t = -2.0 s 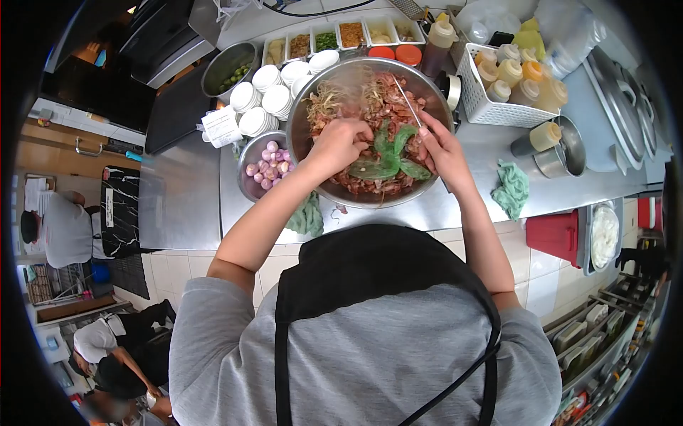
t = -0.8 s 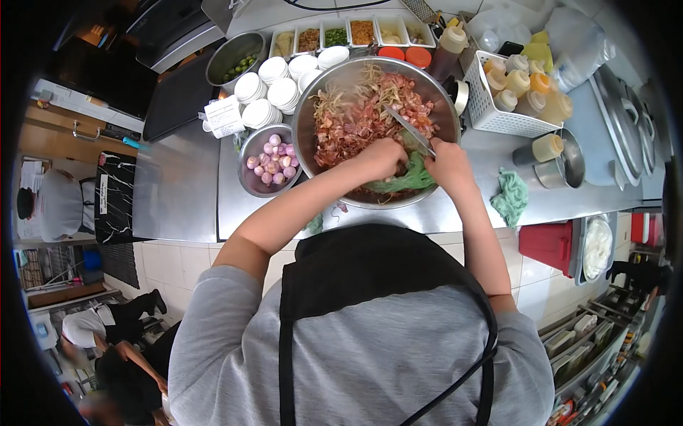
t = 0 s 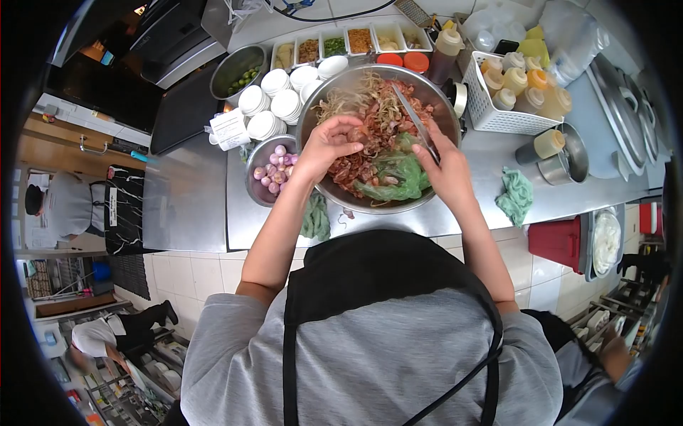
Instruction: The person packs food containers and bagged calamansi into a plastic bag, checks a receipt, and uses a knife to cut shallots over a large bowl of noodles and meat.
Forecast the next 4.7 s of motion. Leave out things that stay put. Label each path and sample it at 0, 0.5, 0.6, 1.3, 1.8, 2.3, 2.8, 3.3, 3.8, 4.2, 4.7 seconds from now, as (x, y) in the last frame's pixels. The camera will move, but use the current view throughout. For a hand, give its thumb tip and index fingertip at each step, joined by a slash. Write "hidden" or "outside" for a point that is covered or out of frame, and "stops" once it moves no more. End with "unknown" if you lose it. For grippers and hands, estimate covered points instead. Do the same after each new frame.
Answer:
small kitchen knife: (423, 132) (404, 149) (404, 150) (392, 148) (392, 143) (421, 125) (392, 140) (396, 146) (416, 136) (394, 145) (409, 137)
purple shallot: (355, 134) (382, 131) (382, 132) (374, 135) (379, 138) (380, 136) (381, 133) (377, 132) stops
left hand: (364, 149)/(361, 127) (375, 136)/(383, 116) (377, 136)/(383, 117) (376, 141)/(378, 124) (380, 147)/(378, 129) (362, 163)/(366, 151) (383, 144)/(380, 124) (373, 141)/(373, 117) (367, 141)/(372, 119) stops
right hand: (418, 149)/(427, 126) (410, 149)/(397, 134) (408, 152)/(396, 133) (394, 160)/(391, 132) (392, 152)/(393, 143) (423, 133)/(424, 130) (393, 150)/(399, 133) (401, 146)/(389, 128) (417, 138)/(409, 123) (398, 150)/(392, 124) (412, 144)/(403, 123)

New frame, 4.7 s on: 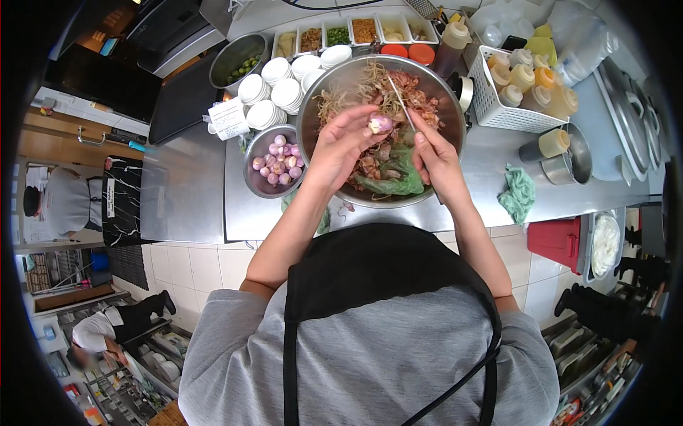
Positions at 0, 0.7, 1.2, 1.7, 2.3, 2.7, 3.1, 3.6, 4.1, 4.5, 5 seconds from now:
small kitchen knife: (414, 130) (397, 148) (390, 144) (398, 137) (412, 130) (391, 155) (412, 135) (394, 154) (400, 151) stops
purple shallot: (380, 125) (373, 127) (372, 130) (382, 129) (368, 134) stops
left hand: (370, 131)/(375, 107) (368, 129)/(371, 108) (375, 137)/(369, 117) (381, 136)/(380, 113) (367, 138)/(367, 117) (366, 143)/(364, 118) (364, 143)/(367, 120) (361, 139)/(363, 114) (365, 144)/(363, 110) (360, 137)/(368, 114) (363, 136)/(369, 115)
right hand: (417, 137)/(409, 116) (403, 151)/(397, 121) (393, 158)/(390, 130) (402, 138)/(400, 139) (418, 138)/(414, 116) (398, 160)/(390, 128) (414, 146)/(405, 122) (398, 156)/(385, 132) stops

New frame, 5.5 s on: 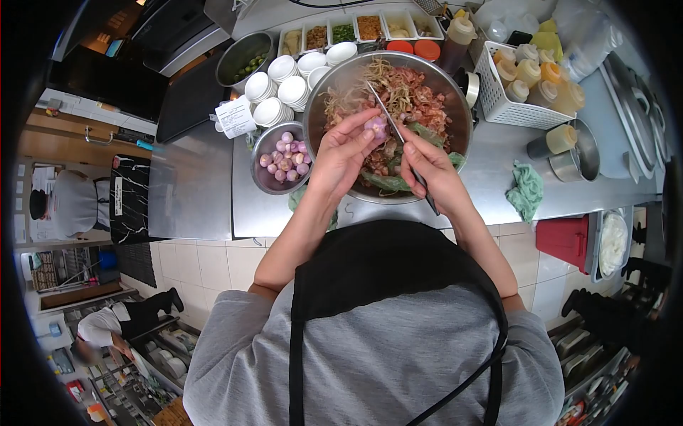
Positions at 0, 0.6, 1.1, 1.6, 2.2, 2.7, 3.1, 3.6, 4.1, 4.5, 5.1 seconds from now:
small kitchen knife: (404, 143) (403, 143) (420, 132) (396, 150) (407, 143) (412, 133) (406, 144) (416, 133) (404, 145) (407, 144) (423, 128)
right hand: (407, 148)/(393, 125) (407, 147)/(393, 124) (423, 133)/(407, 117) (405, 150)/(392, 125) (411, 145)/(396, 125) (415, 142)/(407, 115) (407, 150)/(396, 124) (420, 140)/(410, 117) (411, 149)/(400, 120) (412, 148)/(396, 125) (426, 136)/(415, 113)

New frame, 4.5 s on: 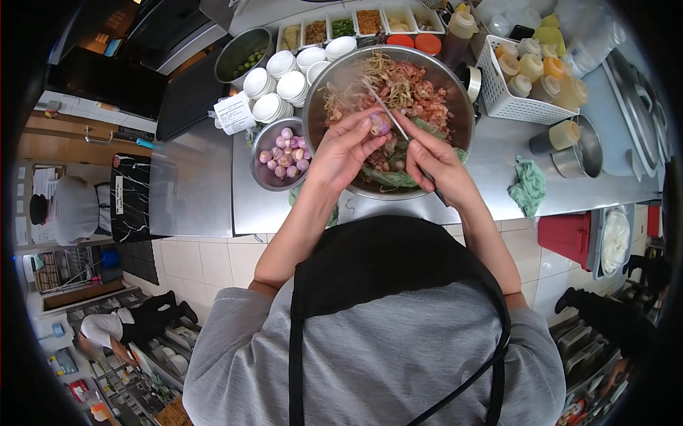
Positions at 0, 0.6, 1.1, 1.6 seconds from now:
small kitchen knife: (408, 140) (424, 123) (411, 141) (423, 127)
right hand: (412, 143)/(396, 120) (426, 131)/(415, 108) (415, 145)/(398, 122) (425, 134)/(412, 112)

